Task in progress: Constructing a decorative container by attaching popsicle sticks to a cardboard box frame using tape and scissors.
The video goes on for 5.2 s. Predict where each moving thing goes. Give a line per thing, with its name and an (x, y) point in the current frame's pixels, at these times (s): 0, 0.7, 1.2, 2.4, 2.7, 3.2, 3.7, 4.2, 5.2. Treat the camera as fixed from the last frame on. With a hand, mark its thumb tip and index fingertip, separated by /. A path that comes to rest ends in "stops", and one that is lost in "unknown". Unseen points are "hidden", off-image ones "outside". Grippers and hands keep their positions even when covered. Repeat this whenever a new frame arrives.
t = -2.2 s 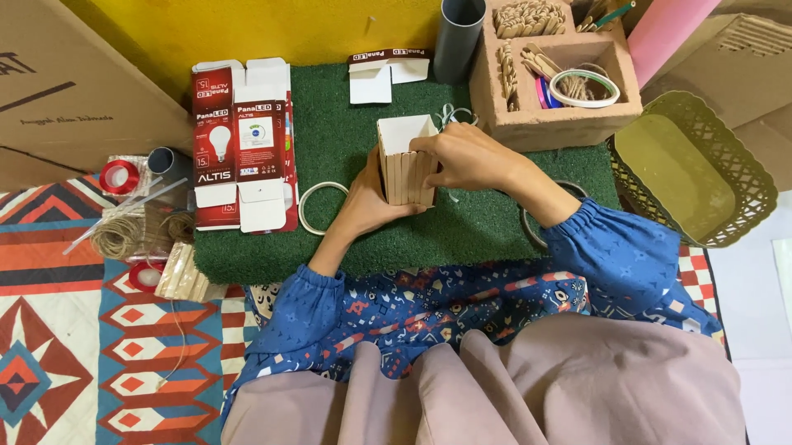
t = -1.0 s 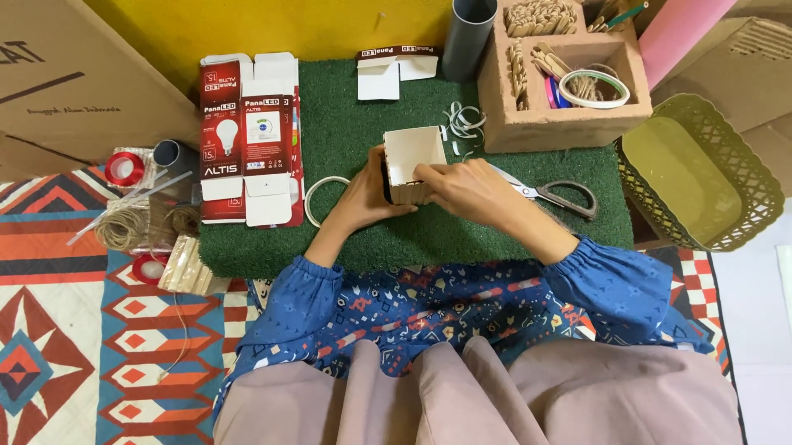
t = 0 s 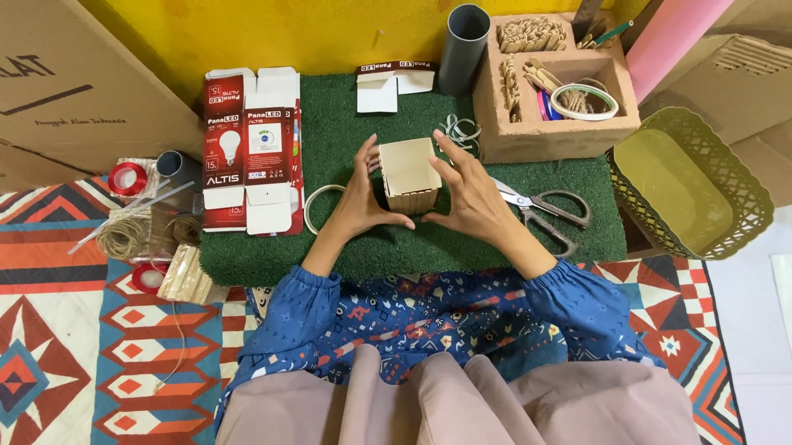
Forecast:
left hand: (415, 225)/(374, 138) (417, 215)/(386, 139) (414, 213)/(384, 137) (390, 202)/(382, 175) (412, 188)/(412, 182) (412, 190)/(410, 184) (403, 182)/(394, 169) (416, 180)/(394, 174) (407, 169)/(392, 158)
right hand: (424, 214)/(427, 156) (420, 208)/(426, 157) (416, 213)/(428, 150) (437, 205)/(453, 170) (425, 189)/(423, 187) (427, 191)/(427, 192) (438, 192)/(457, 151) (431, 199)/(434, 174) (436, 209)/(442, 173)

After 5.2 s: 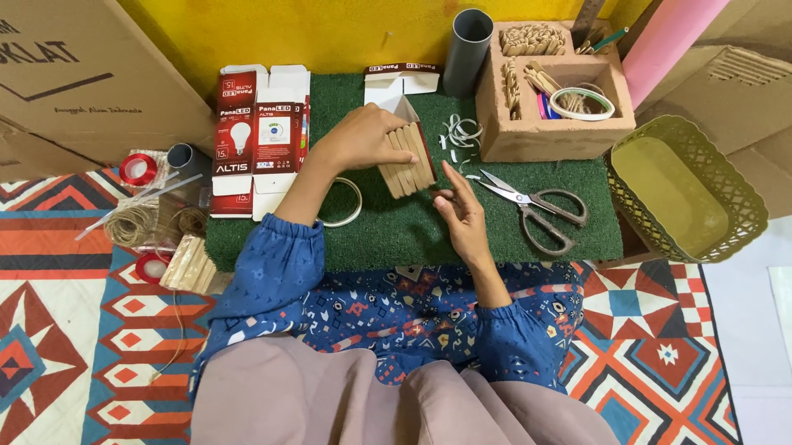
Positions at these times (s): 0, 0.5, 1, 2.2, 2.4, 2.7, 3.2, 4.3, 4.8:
thin white tape roll: (338, 201) (338, 201) (338, 201) (353, 181) (378, 168) (488, 116) (462, 181) (348, 198) (353, 192)
left hand: (410, 159)/(397, 148) (404, 179)/(403, 165) (352, 154)/(348, 139) (368, 196)/(368, 187) (404, 198)/(405, 181) (503, 146)/(511, 132) (471, 204)/(475, 197) (362, 218)/(366, 208) (523, 74)/(526, 67)
right hand: (437, 199)/(444, 164) (409, 194)/(433, 123) (413, 197)/(424, 137) (510, 132)/(520, 114) (514, 129)/(519, 114) (532, 112)/(538, 101) (514, 109)/(520, 108) (584, 103)/(579, 111) (551, 86)/(554, 86)

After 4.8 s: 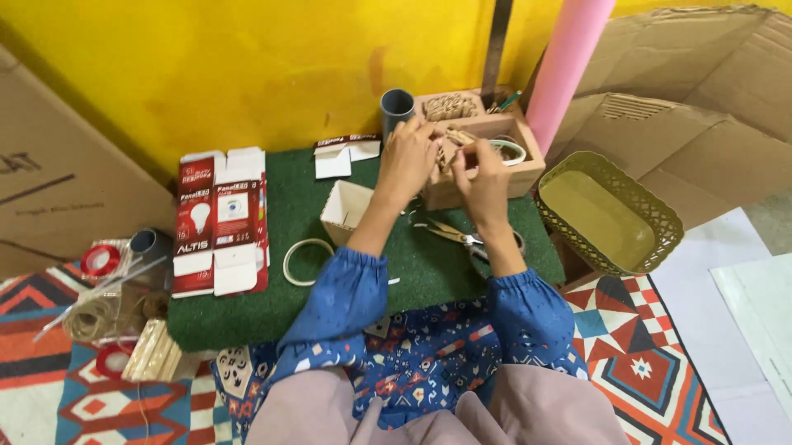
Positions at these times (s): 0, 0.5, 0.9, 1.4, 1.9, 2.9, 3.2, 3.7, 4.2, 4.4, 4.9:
cardboard box covered with popsicle sticks: (346, 211) (346, 211) (346, 211) (346, 211) (346, 212) (333, 202) (328, 208) stops
thin white tape roll: (308, 262) (308, 262) (308, 262) (308, 262) (308, 262) (308, 262) (308, 262) (308, 264) (322, 276) (324, 277) (327, 284)
wooden popsicle stick: hidden hidden hidden hidden (403, 204) (370, 247) (360, 247) stops
small white scrap of tape backing: (394, 281) (394, 281) (394, 281) (394, 281) (394, 281) (394, 281) (392, 285) (404, 214) (419, 228) stops
left hand: (438, 143)/(440, 138) (450, 138)/(452, 125) (451, 134)/(450, 125) (457, 125)/(457, 112) (369, 220)/(343, 184) (342, 236)/(294, 172) (311, 251)/(309, 247) (331, 283)/(327, 273) (329, 287)/(327, 274) (343, 288)/(339, 281) (344, 293)/(352, 284)
right hand: (459, 152)/(461, 152) (448, 157)/(454, 157) (467, 141)/(466, 135) (462, 138)/(460, 133) (424, 175)/(430, 171) (376, 229)/(372, 213) (393, 291)/(390, 278) (411, 215)/(404, 211) (349, 283)/(344, 270) (346, 291)/(341, 280) (357, 290)/(353, 290)

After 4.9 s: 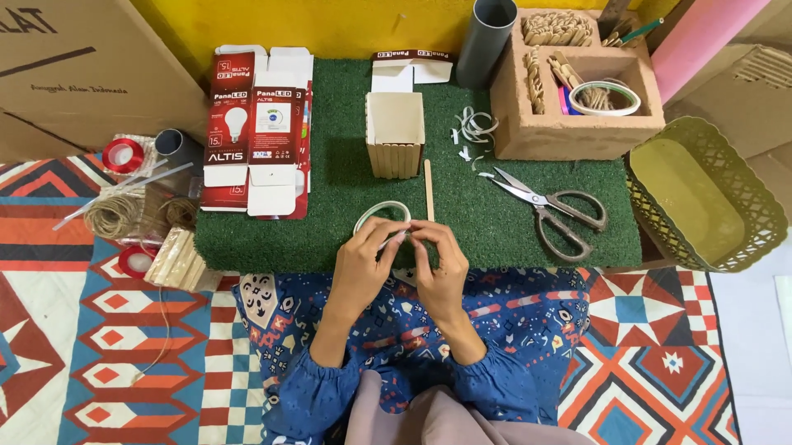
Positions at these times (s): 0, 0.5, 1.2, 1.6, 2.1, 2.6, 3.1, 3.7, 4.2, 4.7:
thin white tape roll: (382, 224) (388, 223) (415, 206) (442, 210) (446, 211) (437, 208) (343, 196) stops
grey-handled scissors: (546, 204) (546, 204) (553, 206) (493, 248) (486, 249) (495, 244) (504, 206) (516, 211) stops
short strip of white double-sided tape: hidden hidden (438, 193) (464, 195) (473, 197) (469, 191) (464, 178) (466, 180) (468, 182) hidden
left hand: (399, 236)/(409, 228) (397, 217)/(397, 222) (422, 199)/(428, 199) (449, 202)/(457, 202) (456, 205)/(458, 210) (444, 201)/(450, 204) (367, 203)/(376, 198) (370, 209)/(367, 181) (373, 204)/(371, 191) (430, 212)/(423, 194)
right hand: (415, 235)/(411, 235) (536, 217)/(533, 193) (553, 227)/(567, 205) (483, 283)/(500, 248) (474, 273)/(492, 247) (479, 268)/(501, 241) (511, 227)/(513, 200) (473, 183)/(472, 174) (473, 180)/(474, 178) (437, 191)/(437, 188)

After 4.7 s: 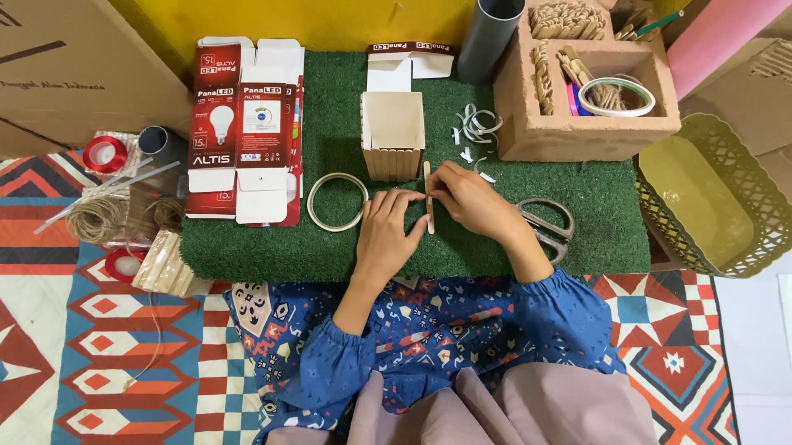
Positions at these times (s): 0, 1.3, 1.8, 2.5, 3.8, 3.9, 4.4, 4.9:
wooden popsicle stick: (428, 197) (427, 195) (428, 198) (431, 207) (446, 192) (446, 191) (452, 193) (456, 193)
left hand: (428, 217)/(421, 198) (428, 215)/(425, 210) (428, 217)/(424, 216) (427, 220)/(424, 218) (430, 210)/(432, 208) stops
right hand: (435, 195)/(436, 192) (435, 195)/(436, 188) (431, 198)/(437, 195) (427, 186)/(430, 165) (459, 181)/(471, 172) (446, 196)/(451, 193) (439, 202)/(441, 198) (442, 202)/(442, 200)

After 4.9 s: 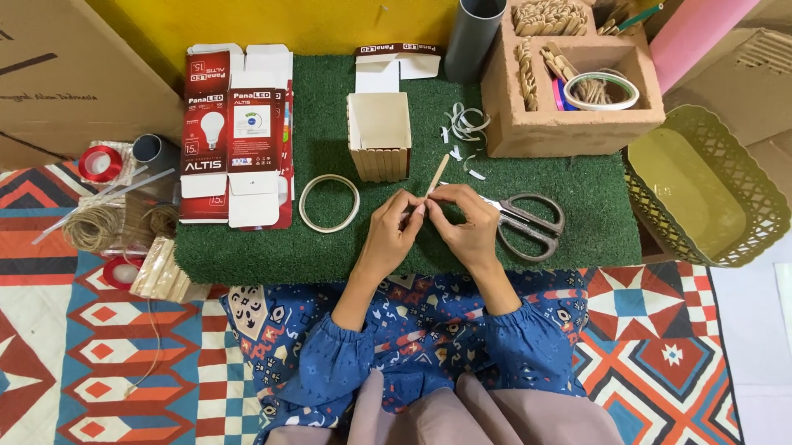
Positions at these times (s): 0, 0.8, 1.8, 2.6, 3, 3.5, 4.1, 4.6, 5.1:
short strip of white double-sided tape: (427, 197) (427, 196) (429, 198) (430, 200) (431, 200) (443, 185) stops
right hand: (430, 197)/(429, 196) (432, 199)/(430, 198) (433, 200)/(433, 204) (432, 202)/(434, 208) stops

